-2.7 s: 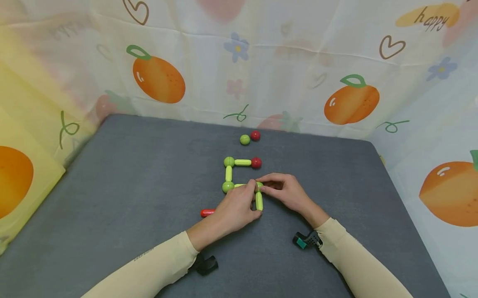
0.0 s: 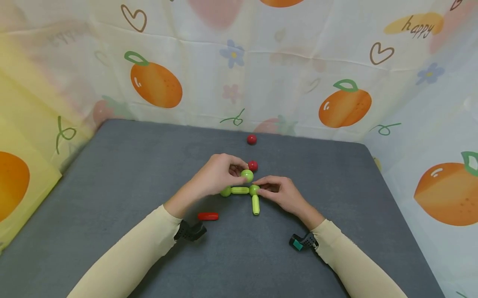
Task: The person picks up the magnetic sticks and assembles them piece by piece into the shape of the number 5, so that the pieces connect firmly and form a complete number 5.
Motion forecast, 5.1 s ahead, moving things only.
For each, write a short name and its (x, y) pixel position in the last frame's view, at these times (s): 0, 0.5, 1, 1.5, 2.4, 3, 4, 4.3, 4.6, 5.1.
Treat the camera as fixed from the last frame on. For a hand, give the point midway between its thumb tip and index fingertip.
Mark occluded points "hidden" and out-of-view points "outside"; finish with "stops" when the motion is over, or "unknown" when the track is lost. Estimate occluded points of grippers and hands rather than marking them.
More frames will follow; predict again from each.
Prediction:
green magnetic ball: (247, 175) (246, 198) (254, 218) stops
red magnetic stick: (208, 216) (208, 216) (208, 216) (208, 216) (208, 216) (209, 216) (217, 216) (228, 218) (236, 221) (241, 219)
left hand: (243, 176) (243, 200) (248, 218) (250, 222) (252, 220) (209, 215) (217, 218) (227, 220) (235, 223) (239, 220)
right hand: (250, 188) (251, 187) (250, 187) (250, 187) (251, 187) (259, 205) (251, 221) stops

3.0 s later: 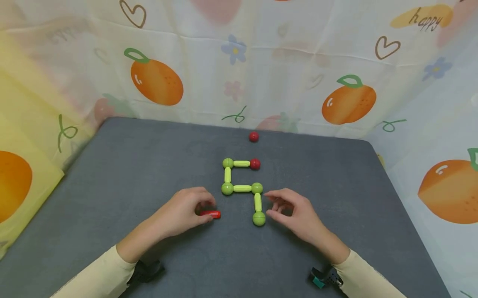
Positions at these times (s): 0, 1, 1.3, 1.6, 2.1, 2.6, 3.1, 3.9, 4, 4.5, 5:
red magnetic stick: (211, 214) (219, 215) (230, 217) (238, 220) (243, 217) stops
red magnetic ball: (254, 137) (254, 137) (254, 137) (254, 137) (254, 137) (254, 137) (254, 137) (254, 137) (252, 139) (250, 140) (236, 189)
left hand: (211, 214) (219, 217) (229, 219) (237, 221) (241, 219) (242, 219) (242, 165) (248, 137) (247, 138) (249, 143) (236, 186)
right hand: (262, 203) (254, 220) stops

